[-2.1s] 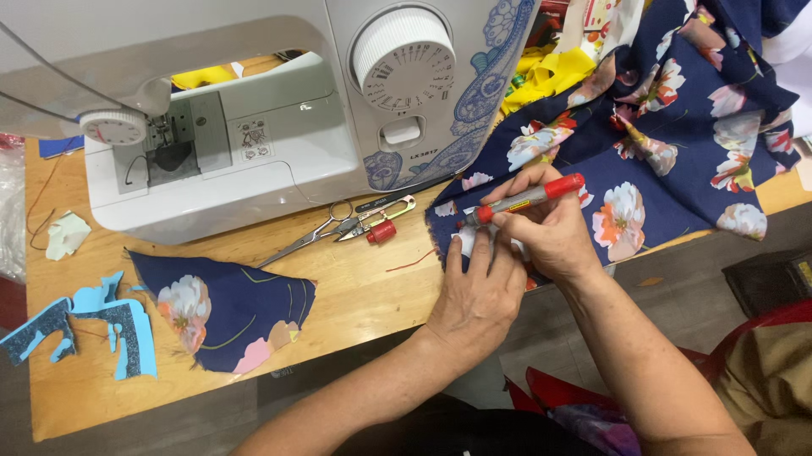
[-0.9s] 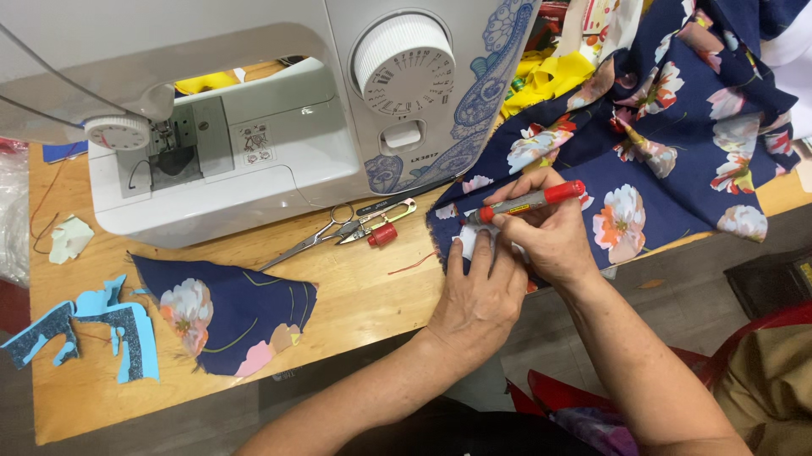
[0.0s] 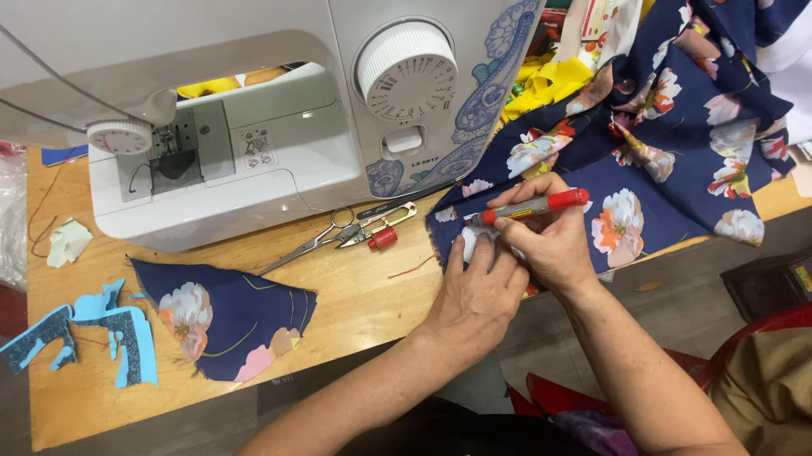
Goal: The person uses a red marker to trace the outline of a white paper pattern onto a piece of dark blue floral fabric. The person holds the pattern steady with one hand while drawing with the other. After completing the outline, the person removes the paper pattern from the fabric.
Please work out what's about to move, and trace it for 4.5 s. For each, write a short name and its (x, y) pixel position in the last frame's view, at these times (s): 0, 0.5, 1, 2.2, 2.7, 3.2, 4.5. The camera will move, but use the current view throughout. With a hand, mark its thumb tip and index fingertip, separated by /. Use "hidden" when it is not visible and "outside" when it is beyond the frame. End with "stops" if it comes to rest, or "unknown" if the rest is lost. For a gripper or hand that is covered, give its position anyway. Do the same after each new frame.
red and grey marker: (527, 208) (526, 210) (528, 207) (519, 194) stops
right hand: (494, 220)/(519, 198) (491, 221)/(516, 201) (493, 217)/(518, 201) (489, 210)/(507, 182) stops

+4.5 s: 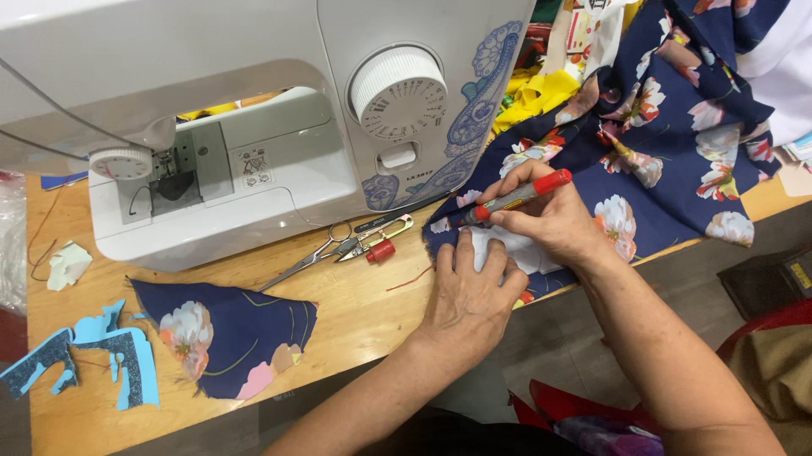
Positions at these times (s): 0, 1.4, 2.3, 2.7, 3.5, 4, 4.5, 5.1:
red and grey marker: (514, 199) (525, 196) (537, 193) (538, 195) (546, 197) (543, 197) (550, 200) (541, 204)
right hand: (487, 217)/(502, 191) (504, 214)/(518, 189) (507, 209)/(529, 183) (508, 210)/(532, 186) (515, 211)/(540, 188) (512, 210)/(536, 187) (518, 212)/(545, 191) (510, 214)/(537, 193)

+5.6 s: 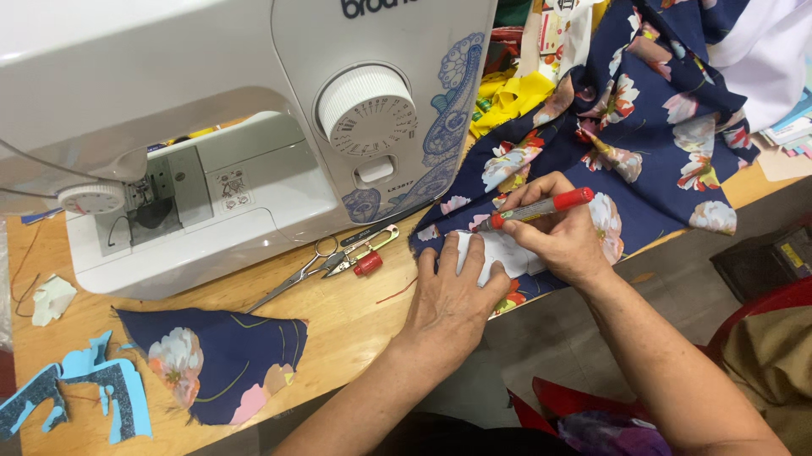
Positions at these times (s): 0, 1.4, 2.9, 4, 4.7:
red and grey marker: (534, 210) (551, 206) (560, 211) (568, 213) (560, 214)
left hand: (477, 304)/(498, 270) (485, 294)/(497, 268) (493, 289)/(499, 256) (501, 282)/(509, 246) (503, 286)/(510, 249)
right hand: (505, 222)/(528, 202) (519, 211)/(549, 196) (525, 211)/(557, 200) (539, 209)/(568, 201) (527, 211)/(555, 202)

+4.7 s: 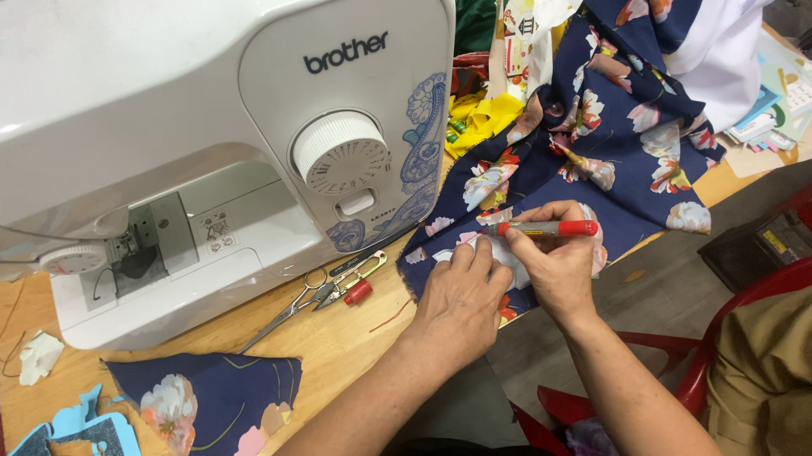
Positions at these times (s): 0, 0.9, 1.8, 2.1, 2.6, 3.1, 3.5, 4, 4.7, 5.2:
red and grey marker: (540, 229) (555, 229) (559, 225) (567, 226) (583, 225) (588, 226) (585, 229) (593, 232) (602, 238) (604, 242)
left hand: (492, 304)/(496, 267) (494, 305)/(496, 273) (494, 305)/(505, 259) (495, 306)/(507, 257) (497, 303)/(510, 250) (502, 299)/(515, 250) (503, 290)/(518, 247) (504, 294)/(522, 249) stops
right hand: (509, 229)/(535, 217) (524, 222)/(548, 217) (529, 222)/(559, 213) (538, 223)/(565, 214) (552, 223)/(582, 214) (557, 225)/(581, 215) (555, 228)/(579, 220) (564, 230)/(588, 222) (567, 235)/(597, 227) (569, 239)/(597, 233)

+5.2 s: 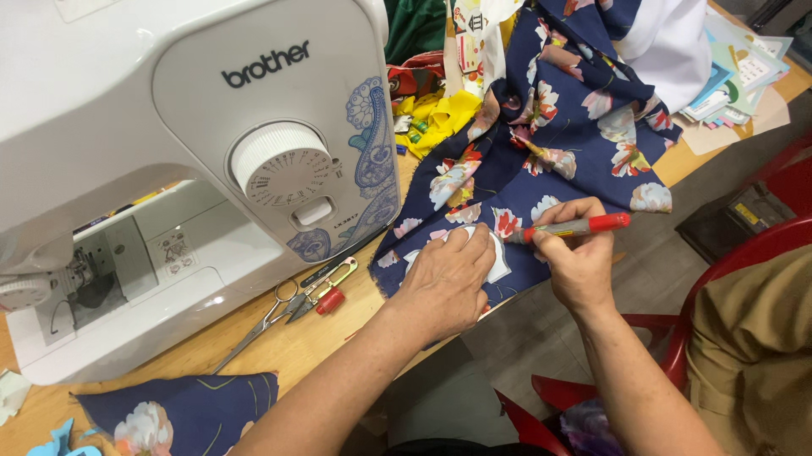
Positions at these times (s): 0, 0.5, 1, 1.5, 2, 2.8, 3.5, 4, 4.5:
red and grey marker: (567, 229) (578, 235) (567, 246) (569, 251) (572, 251) (578, 250) (564, 291) (572, 288) (583, 283)
left hand: (478, 291)/(492, 244) (476, 290)/(494, 244) (477, 291)/(495, 242) (479, 291)/(496, 242) (480, 279)/(496, 242) (479, 281)/(496, 242) (493, 301)/(493, 246) stops
right hand: (533, 230)/(560, 221) (543, 231)/(572, 224) (535, 241)/(564, 236) (531, 249)/(562, 243) (538, 251)/(569, 246) (547, 253)/(574, 244) (528, 289)/(560, 282) (534, 284)/(568, 278) (548, 276)/(581, 274)

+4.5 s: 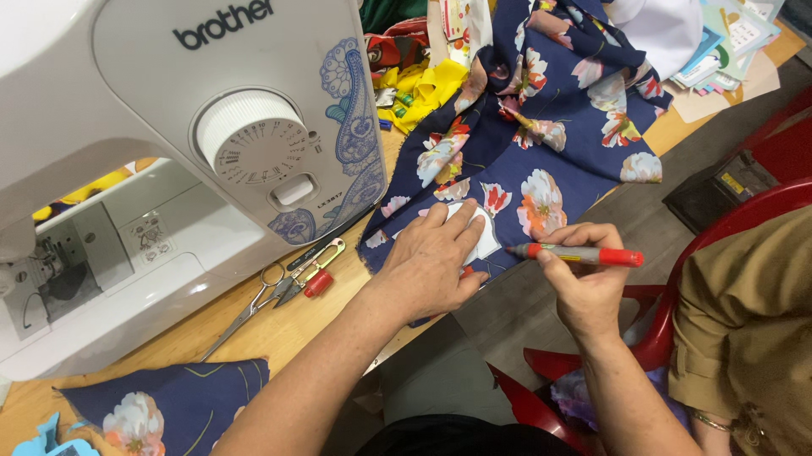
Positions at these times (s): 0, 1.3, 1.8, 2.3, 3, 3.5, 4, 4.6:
red and grey marker: (574, 255) (545, 259) (542, 261) (526, 260) (538, 254) (531, 262) (528, 265) (512, 285)
left hand: (483, 275)/(480, 221) (461, 261)/(477, 221) (457, 262)/(478, 222) (450, 280)/(475, 224) (450, 279)/(473, 224) (450, 272)/(473, 224) (450, 270)/(473, 225) (441, 288)/(470, 241)
right hand: (538, 248)/(572, 246) (507, 260)/(539, 254) (505, 260)/(535, 253) (489, 266)/(519, 253) (501, 256)/(531, 245) (496, 264)/(525, 253) (490, 266)/(519, 255) (475, 289)/(504, 278)

